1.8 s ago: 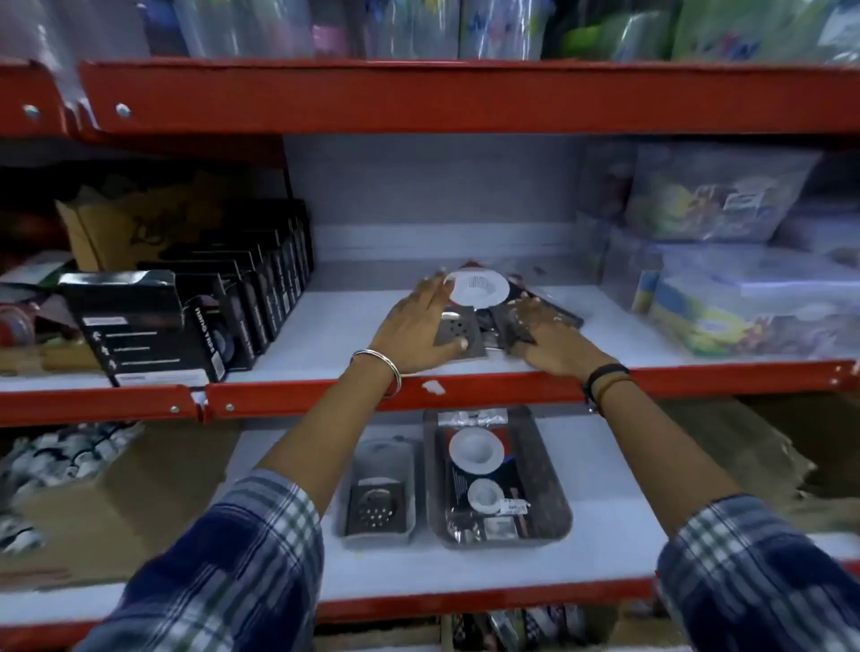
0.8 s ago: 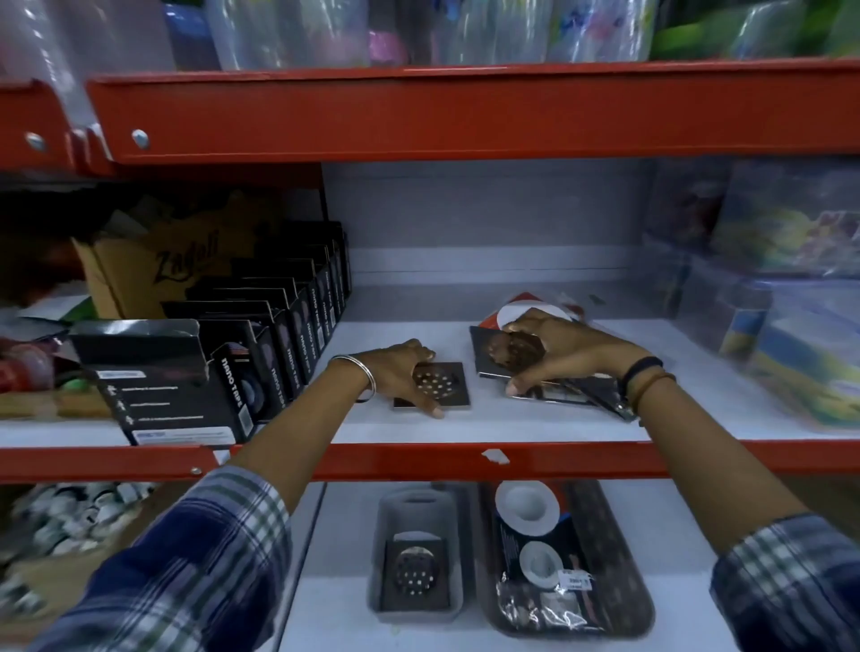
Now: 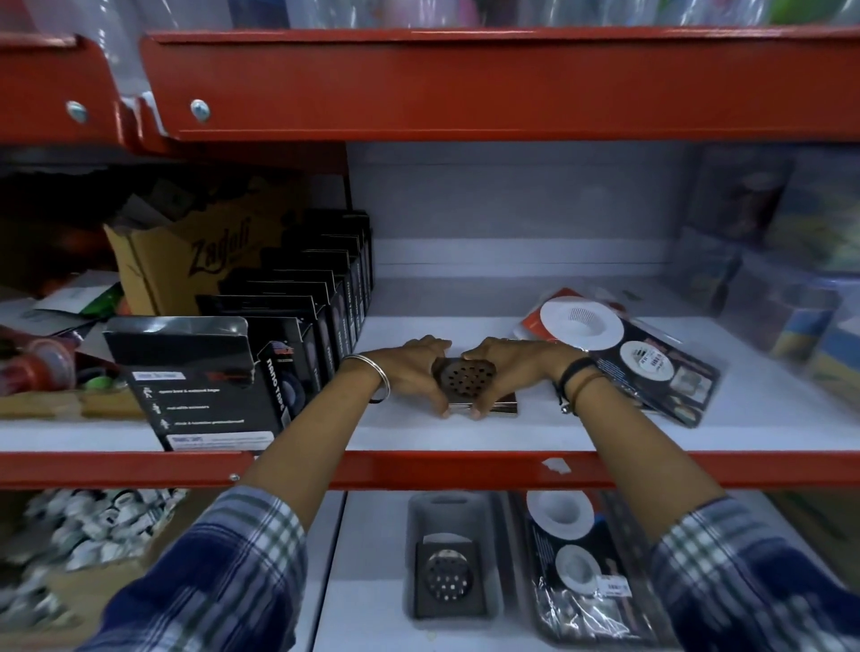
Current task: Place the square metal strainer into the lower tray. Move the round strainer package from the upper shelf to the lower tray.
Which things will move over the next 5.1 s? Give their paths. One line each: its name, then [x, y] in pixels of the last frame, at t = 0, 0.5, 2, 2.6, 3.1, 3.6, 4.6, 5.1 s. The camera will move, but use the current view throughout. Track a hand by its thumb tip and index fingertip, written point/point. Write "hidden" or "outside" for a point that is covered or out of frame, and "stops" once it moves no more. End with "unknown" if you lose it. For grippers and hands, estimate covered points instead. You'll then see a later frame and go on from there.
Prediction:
square metal strainer: [470, 378] [478, 382] [485, 387] [485, 387] [474, 383] [522, 535] [441, 568] [445, 612]
round strainer package: [622, 350] [622, 350] [636, 370] stops
left hand: [449, 414]/[450, 346] [455, 413]/[456, 331] [625, 405]/[604, 383] [479, 384]/[448, 330] [415, 406]/[396, 345] [426, 422]/[407, 358] [416, 418]/[393, 353] [420, 416]/[391, 351]
right hand: [468, 417]/[460, 372] [480, 408]/[479, 345] [663, 402]/[668, 381] [529, 389]/[536, 336] [477, 415]/[477, 356] [554, 625]/[492, 490] [439, 597]/[441, 535] [475, 424]/[474, 363]

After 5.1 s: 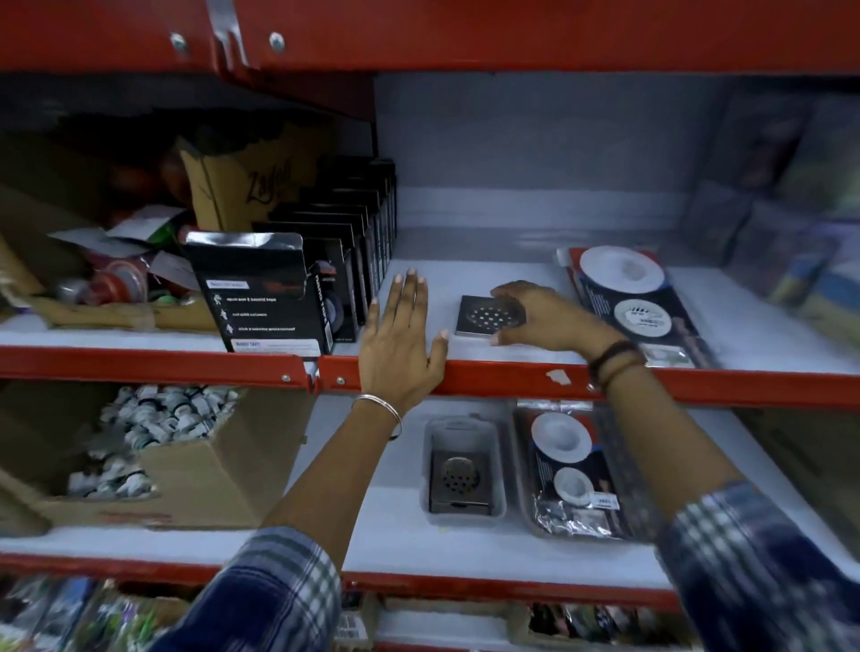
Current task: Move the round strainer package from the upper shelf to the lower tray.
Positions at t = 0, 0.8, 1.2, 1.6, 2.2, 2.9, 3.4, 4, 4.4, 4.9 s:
square metal strainer: [489, 317] [513, 377] [463, 471] [453, 465] [469, 475] stops
round strainer package: [636, 304] [636, 304] [636, 304] [636, 304] [636, 304] [642, 305] [678, 296] [661, 564] [623, 513] [622, 477]
left hand: [442, 331]/[418, 276] [439, 334]/[420, 283] [438, 333]/[418, 281] [439, 334]/[419, 282] [455, 329]/[435, 283] [614, 331]/[582, 312] [627, 339]/[599, 315] [594, 638]/[584, 626] [577, 567]/[568, 537] [596, 488]/[584, 480]
right hand: [489, 341]/[490, 293] [513, 428]/[492, 350] [464, 503]/[469, 470] [450, 496]/[466, 435] [486, 421]/[492, 406] [691, 347]/[710, 347] [745, 332]/[736, 320] [737, 647]/[740, 627] [677, 567]/[671, 550] [661, 478]/[663, 458]

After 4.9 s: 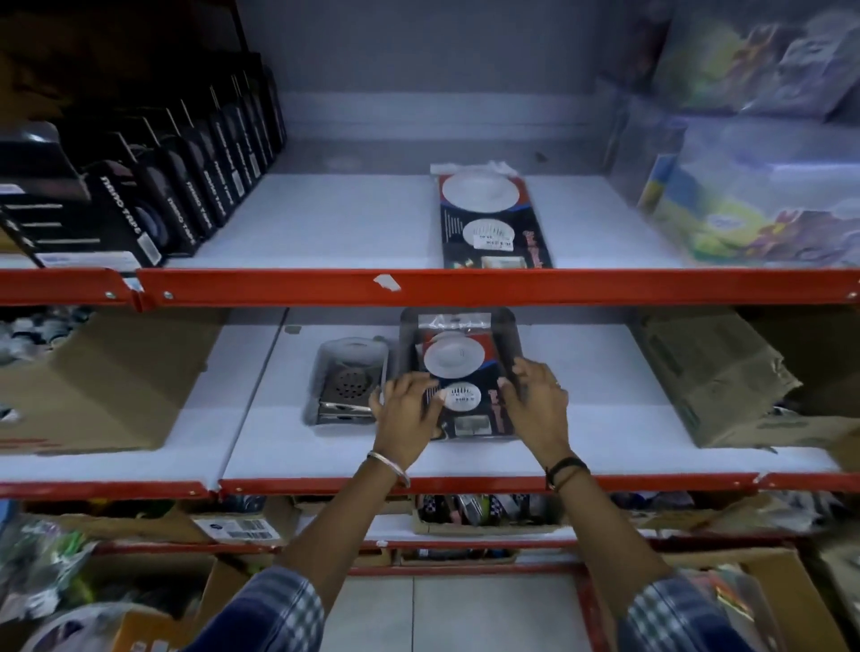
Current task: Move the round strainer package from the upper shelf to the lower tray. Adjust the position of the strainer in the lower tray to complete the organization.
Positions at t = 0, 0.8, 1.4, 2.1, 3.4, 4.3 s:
round strainer package: [486, 220] [483, 204] [449, 444] [469, 376] [467, 381] [462, 378]
left hand: [440, 392]/[438, 387] [438, 256]/[435, 252] [398, 546]/[382, 527] [424, 422]/[434, 406] [336, 418]/[344, 369] [445, 414]/[433, 365]
right hand: [504, 381]/[512, 364] [542, 224]/[546, 226] [506, 512]/[511, 499] [512, 395]/[519, 393] [350, 421]/[347, 376] [457, 404]/[476, 353]

